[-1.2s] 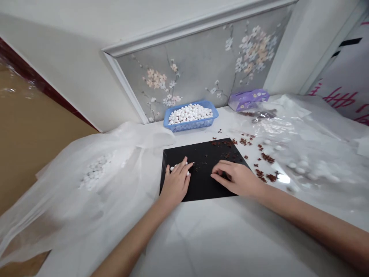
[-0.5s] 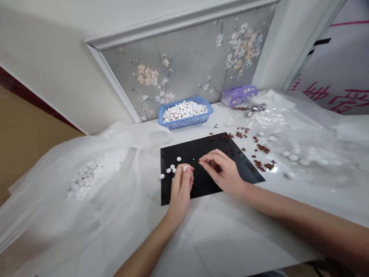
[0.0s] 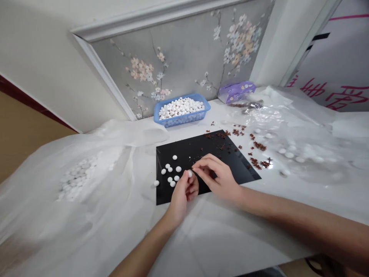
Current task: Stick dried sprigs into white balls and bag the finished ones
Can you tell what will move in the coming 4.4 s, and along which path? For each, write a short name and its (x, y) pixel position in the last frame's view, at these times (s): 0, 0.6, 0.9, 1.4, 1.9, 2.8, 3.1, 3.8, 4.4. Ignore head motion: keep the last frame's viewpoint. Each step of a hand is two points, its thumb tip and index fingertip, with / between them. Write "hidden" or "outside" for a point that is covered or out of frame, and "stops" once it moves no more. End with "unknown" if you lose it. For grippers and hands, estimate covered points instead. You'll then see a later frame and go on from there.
white ball: (190, 173) (189, 175) (191, 177) (171, 171) (155, 167) (155, 172) stops
white ball: (156, 183) (156, 183) (156, 183) (156, 183) (156, 183) (189, 191) (179, 172) (187, 176) (189, 179)
tiny brown dried sprig: hidden hidden hidden hidden hidden (200, 145) (193, 162) (191, 175) hidden
left hand: (191, 167)/(191, 184) (191, 168)/(195, 184) (191, 168)/(195, 186) (190, 166)/(193, 183) (159, 168)/(152, 177) (190, 193)/(189, 193) (182, 176)/(179, 170) (186, 181)/(187, 174) (188, 184)/(189, 179)
right hand: (196, 170)/(193, 171) (196, 179)/(191, 177) (195, 181)/(194, 180) (198, 175)/(193, 179) (208, 150)/(203, 146) (204, 149)/(199, 147) (196, 162)/(193, 161) (191, 174)/(193, 177) (191, 178)/(196, 178)

